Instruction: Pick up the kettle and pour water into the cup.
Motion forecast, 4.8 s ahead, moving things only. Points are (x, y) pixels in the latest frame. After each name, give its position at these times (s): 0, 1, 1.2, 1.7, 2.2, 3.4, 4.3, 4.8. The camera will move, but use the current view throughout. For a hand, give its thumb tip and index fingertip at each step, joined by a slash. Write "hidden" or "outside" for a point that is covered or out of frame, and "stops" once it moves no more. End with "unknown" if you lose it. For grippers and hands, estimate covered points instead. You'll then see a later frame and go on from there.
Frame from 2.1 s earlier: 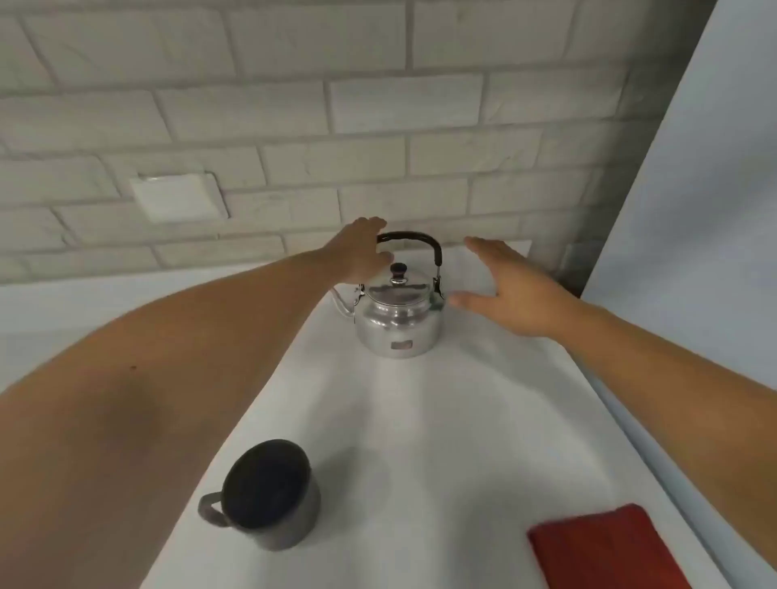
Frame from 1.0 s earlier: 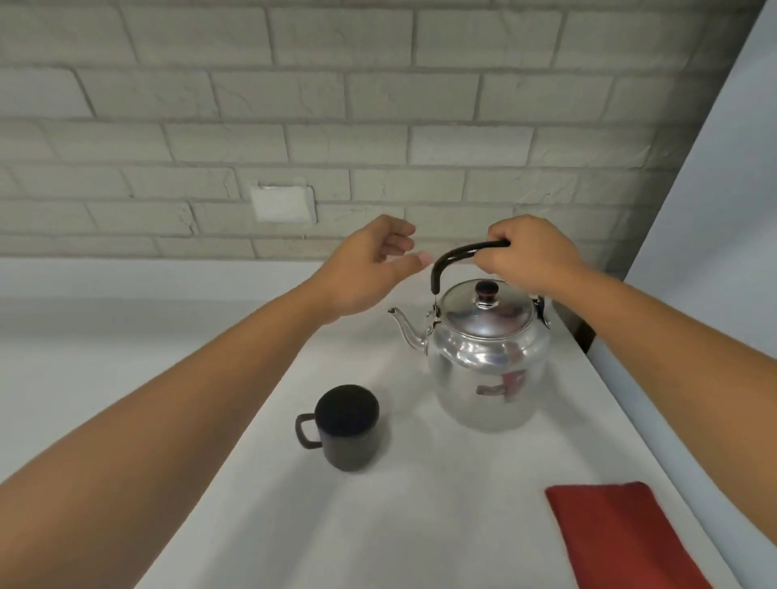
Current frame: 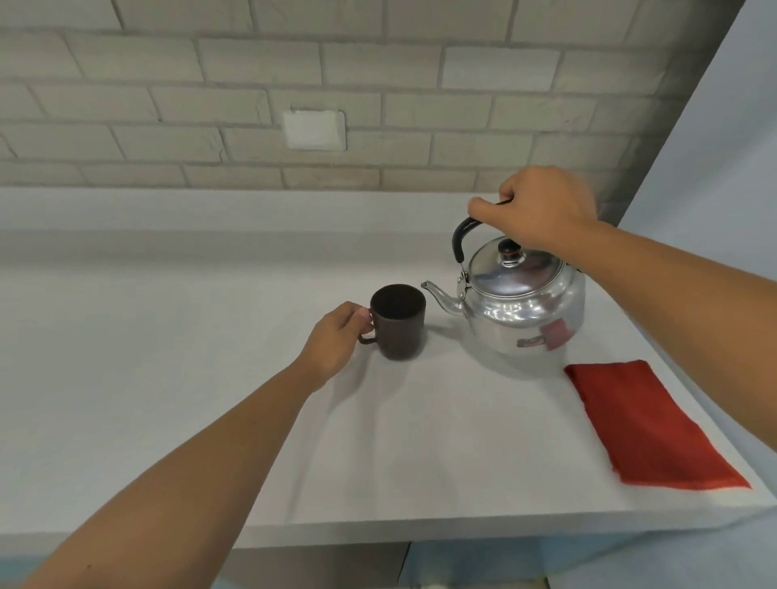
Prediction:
silver kettle with black handle: (522, 300) (511, 283) (517, 279) (515, 276) (518, 267) (522, 267) (514, 270) (519, 264)
right hand: (475, 203)/(519, 219) (440, 203)/(486, 208) (439, 202)/(487, 207) (435, 200)/(483, 206) (435, 195)/(483, 193) (438, 188)/(485, 191) (429, 192)/(474, 194) (433, 187)/(480, 189)

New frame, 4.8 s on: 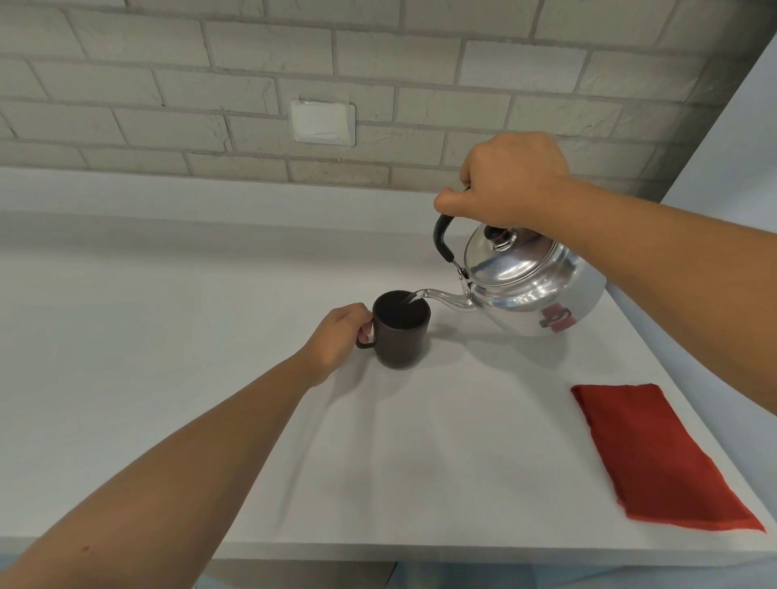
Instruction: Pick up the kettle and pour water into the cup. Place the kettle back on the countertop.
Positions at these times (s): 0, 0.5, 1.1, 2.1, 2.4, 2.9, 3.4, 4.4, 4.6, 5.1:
silver kettle with black handle: (532, 281) (540, 278) (540, 275) (535, 277) (535, 279) (528, 281) (514, 275) (498, 236) (491, 245) (489, 240)
left hand: (365, 317)/(365, 336) (365, 316)/(365, 335) (364, 315)/(364, 334) (364, 316)/(363, 334) (364, 316)/(364, 334) (365, 316)/(364, 335) (367, 310)/(368, 326) (505, 171)/(500, 174) (498, 181)/(494, 184) (486, 216)/(480, 177)
right hand: (444, 193)/(495, 198) (449, 188)/(501, 195) (449, 185)/(499, 191) (443, 188)/(495, 193) (443, 190)/(495, 194) (456, 181)/(506, 190) (491, 159)/(534, 175) (518, 162)/(523, 175) (508, 172)/(513, 187) (523, 198)/(521, 173)

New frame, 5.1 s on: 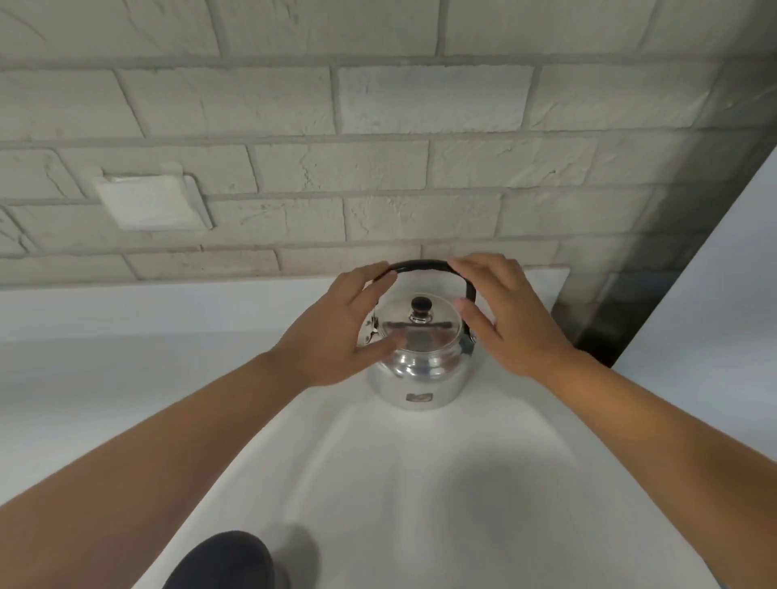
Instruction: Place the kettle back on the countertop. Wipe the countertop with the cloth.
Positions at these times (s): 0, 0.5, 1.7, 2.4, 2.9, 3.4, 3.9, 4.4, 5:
left hand: (401, 336)/(390, 269) (412, 356)/(390, 266) (413, 325)/(400, 281) outside/(216, 474) outside outside outside outside outside
right hand: (459, 298)/(453, 258) (459, 295)/(453, 268) (448, 296)/(445, 277) outside outside outside outside outside outside

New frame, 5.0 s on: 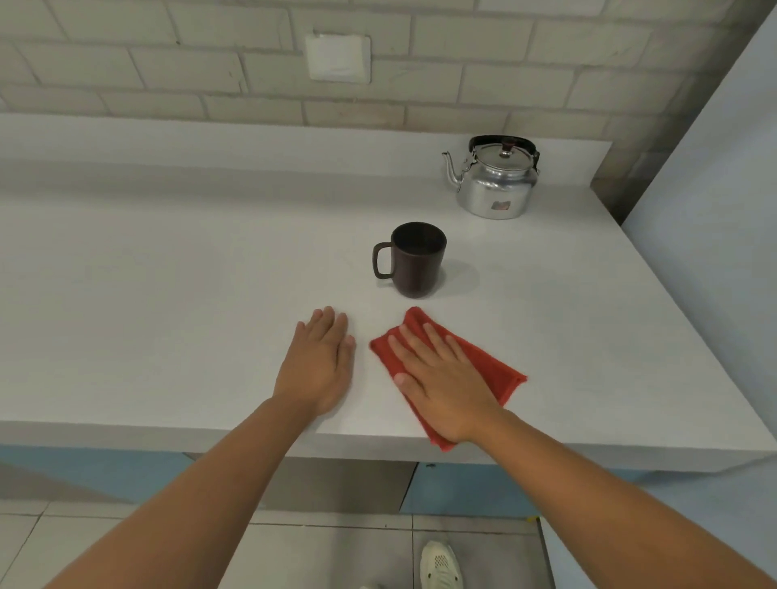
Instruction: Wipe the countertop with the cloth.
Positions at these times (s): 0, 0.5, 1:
red cloth: (444, 376) (499, 357) (576, 355)
left hand: (348, 335)/(340, 310) (421, 335)/(400, 302) (421, 337)/(399, 303)
right hand: (399, 369)/(393, 330) (446, 343)/(452, 307) (527, 329)/(535, 300)

